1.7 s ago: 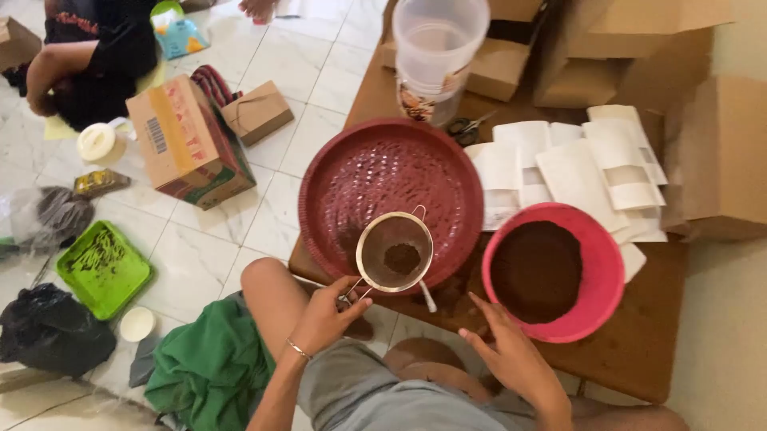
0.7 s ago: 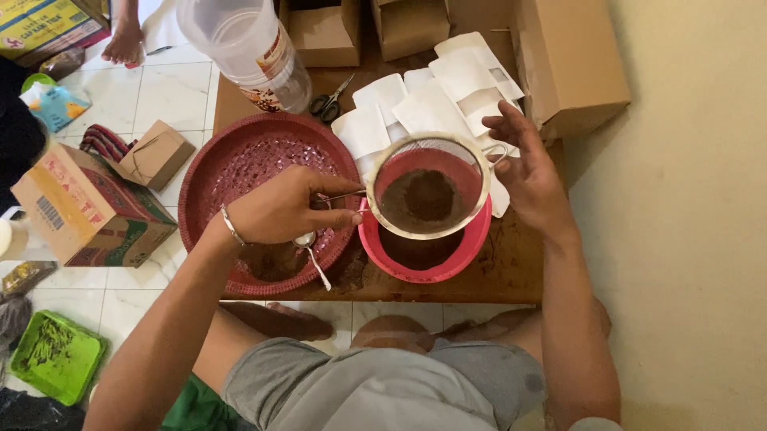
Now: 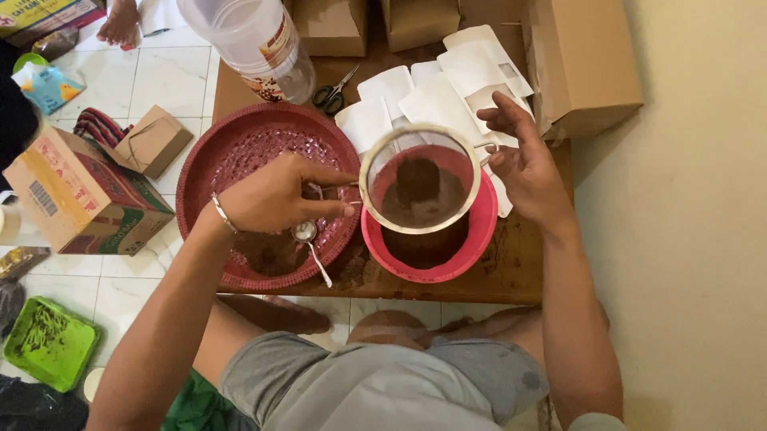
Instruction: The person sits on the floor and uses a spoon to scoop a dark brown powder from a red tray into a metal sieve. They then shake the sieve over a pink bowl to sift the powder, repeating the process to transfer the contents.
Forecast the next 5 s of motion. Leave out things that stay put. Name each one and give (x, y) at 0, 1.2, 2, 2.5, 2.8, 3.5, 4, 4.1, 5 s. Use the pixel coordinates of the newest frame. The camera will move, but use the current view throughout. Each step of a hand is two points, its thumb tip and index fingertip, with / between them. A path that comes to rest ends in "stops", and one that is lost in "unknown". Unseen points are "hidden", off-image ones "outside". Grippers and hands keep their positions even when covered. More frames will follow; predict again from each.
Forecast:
round metal mesh sieve: (419, 180) (382, 181) (393, 163) (411, 160) (422, 148) (450, 137) (444, 159) (434, 151) (437, 173)
left hand: (347, 210)/(354, 186) (304, 224)/(320, 192) (318, 191)/(333, 165) (333, 191)/(345, 165) (345, 178)/(360, 152) (371, 158)/(378, 137) (361, 183)/(373, 156) (355, 181)/(368, 154) (363, 207)/(376, 179)
right hand: (492, 154)/(495, 94) (437, 160)/(445, 99) (462, 155)/(466, 93) (471, 142)/(481, 83) (496, 143)/(496, 80) (525, 132)/(519, 72) (520, 144)/(512, 87) (528, 150)/(510, 95) (513, 156)/(501, 112)

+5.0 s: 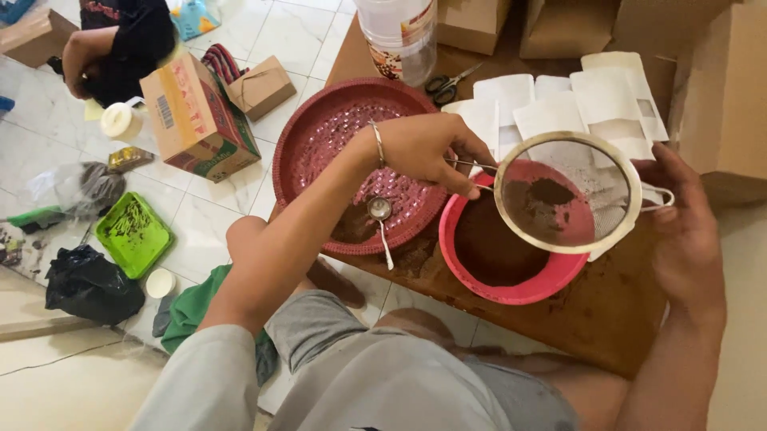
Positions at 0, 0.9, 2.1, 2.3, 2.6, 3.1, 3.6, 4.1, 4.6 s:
round metal mesh sieve: (567, 193) (559, 191) (562, 217) (540, 170) (376, 190) (304, 203) (306, 202) (315, 197) (335, 195)
metal spoon: (383, 230) (383, 230) (383, 230) (383, 230) (383, 230) (387, 225) (372, 237) (346, 221) (309, 184)
left hand: (474, 203)/(491, 179) (457, 192)/(483, 166) (469, 211)/(489, 190) (447, 197)/(471, 170) (336, 248)/(342, 225) (296, 261)/(295, 243) (290, 255)/(292, 240) (303, 253)/(299, 233) (323, 253)/(318, 231)
right hand: (663, 201)/(657, 149) (653, 211)/(653, 152) (642, 246)/(653, 176) (713, 296)/(674, 205) (437, 318)/(426, 293) (412, 257)/(411, 274) (398, 279)/(414, 289) (388, 251)/(382, 253) (359, 224)/(353, 211)

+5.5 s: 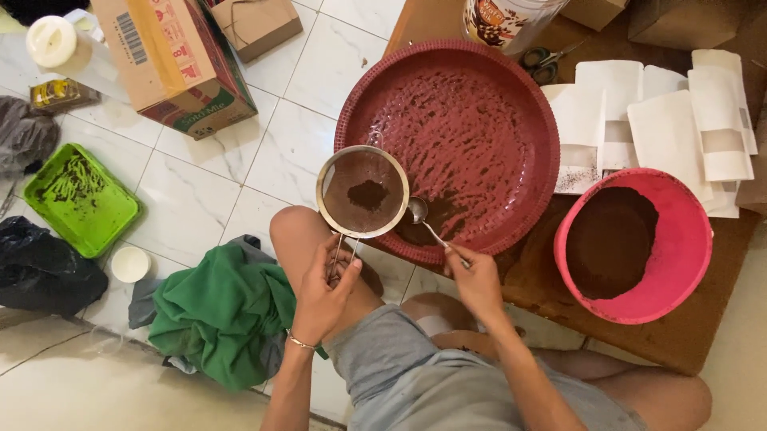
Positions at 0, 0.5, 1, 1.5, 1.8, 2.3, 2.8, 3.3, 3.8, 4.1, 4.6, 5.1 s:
round metal mesh sieve: (362, 192) (383, 195) (367, 180) (363, 155) (373, 162) (379, 170) (373, 164) (357, 160) (368, 168) (373, 172) (428, 189) (571, 212)
metal spoon: (431, 230) (446, 200) (445, 185) (429, 230) (435, 210) (443, 175) (453, 172) (424, 225) (417, 172) (447, 212) (484, 228) (484, 228)
left hand: (355, 262)/(343, 237) (376, 267)/(358, 238) (357, 254)/(342, 225) (345, 232)/(338, 204) (350, 238)/(344, 208) (361, 240)/(352, 213) (354, 235)/(347, 209) (336, 234)/(329, 205) (345, 241)/(337, 211) (349, 245)/(344, 215) (398, 257)/(395, 228) (526, 264)/(520, 227)
right hand: (450, 254)/(441, 249) (469, 247)/(463, 232) (458, 214)/(452, 193) (462, 253)/(447, 234) (462, 228)/(449, 219) (474, 219)/(463, 190) (466, 206)/(457, 184) (454, 245)/(437, 224) (434, 194)/(420, 176) (471, 243)/(465, 219) (464, 295)/(494, 252) (668, 303)/(668, 269)

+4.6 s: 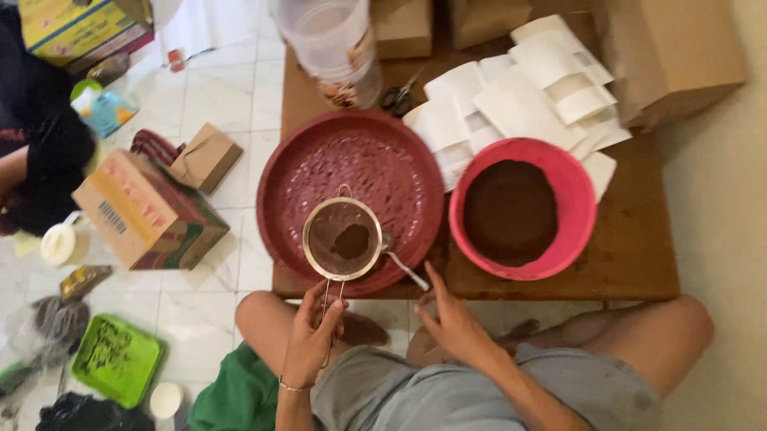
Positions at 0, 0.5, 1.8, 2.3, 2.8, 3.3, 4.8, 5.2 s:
round metal mesh sieve: (343, 238) (460, 205) (514, 152) (501, 169) (488, 165) (499, 175) (593, 155) (583, 154)
left hand: (337, 306)/(332, 281) (439, 266)/(425, 236) (454, 201)/(455, 171) (435, 210)/(436, 187) (426, 213)/(425, 185) (428, 216)/(433, 185) (517, 182)/(522, 158) (511, 178)/(508, 160)
right hand: (419, 314)/(428, 264) (574, 246)/(569, 214) (594, 127)/(581, 93) (575, 135)/(562, 93) (567, 136)/(549, 96) (575, 135)/(557, 96) (699, 142)/(665, 99) (690, 133)/(659, 91)

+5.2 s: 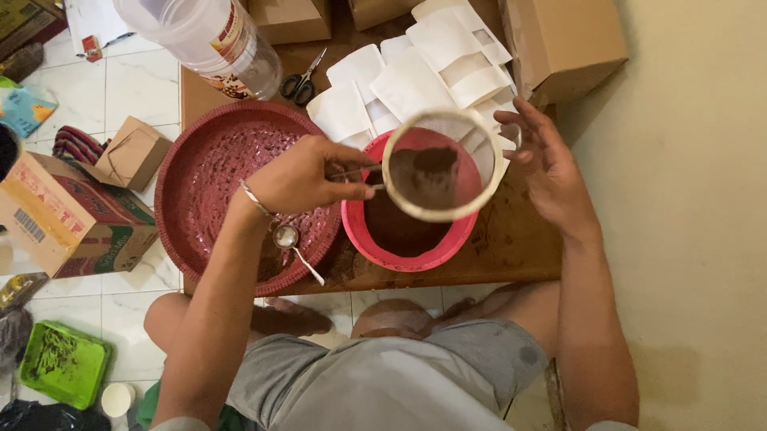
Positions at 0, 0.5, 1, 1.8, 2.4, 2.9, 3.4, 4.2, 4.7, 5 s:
round metal mesh sieve: (441, 165) (423, 159) (407, 144) (413, 150) (414, 145) (363, 158) (214, 260) (207, 280) stops
metal spoon: (298, 254) (298, 254) (298, 254) (298, 254) (298, 254) (298, 254) (298, 254) (297, 264) (262, 294) (259, 276)
left hand: (366, 196)/(372, 173) (344, 195)/(351, 170) (341, 194)/(345, 164) (341, 191)/(346, 164) (344, 184)/(349, 158) (303, 226)/(307, 188) (212, 324)/(210, 309) (208, 342)/(205, 326) (215, 340)/(211, 324) (216, 340)/(214, 325)
right hand: (523, 147)/(515, 94) (493, 142)/(488, 88) (482, 136)/(476, 84) (488, 137)/(482, 87) (486, 141)/(481, 92) (474, 202)/(462, 172) (337, 327)/(341, 317) (328, 283)/(336, 294) (293, 303)/(303, 315) (296, 289)/(296, 299)

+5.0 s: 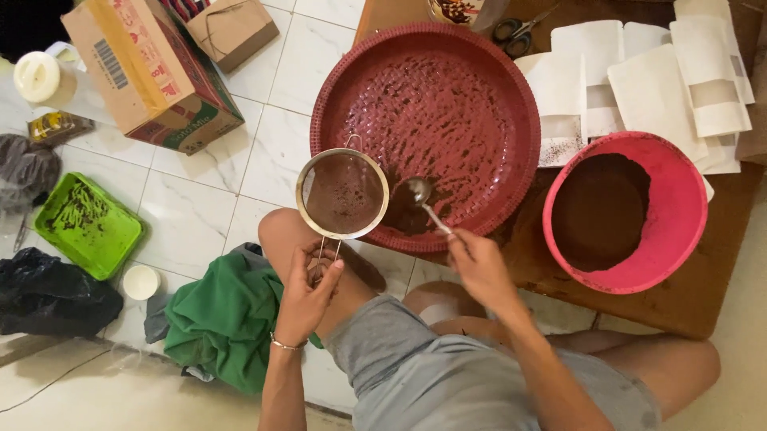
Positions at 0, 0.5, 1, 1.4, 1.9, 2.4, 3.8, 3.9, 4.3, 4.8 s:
round metal mesh sieve: (343, 194) (382, 199) (342, 184) (335, 193) (336, 190) (352, 189) (372, 190) (375, 189) (365, 192) (349, 188)
metal spoon: (430, 212) (426, 207) (444, 183) (417, 220) (391, 190) (464, 215) (412, 193) (411, 188) (467, 195) (421, 212)
left hand: (338, 261)/(328, 243) (369, 269)/(357, 244) (334, 256)/(325, 235) (326, 265)/(319, 245) (327, 265)/(320, 244) (339, 261)/(332, 238) (360, 262)/(351, 238) (362, 262)/(353, 238) (350, 263)/(343, 240) (334, 260)/(328, 237)
right hand: (450, 239)/(437, 248) (452, 242)/(441, 210) (464, 219)/(458, 190) (463, 239)/(440, 221) (426, 218)/(403, 192) (496, 248)/(481, 226) (465, 227)/(437, 202) (462, 225)/(434, 199) (498, 232)/(487, 214) (437, 246)/(428, 221)

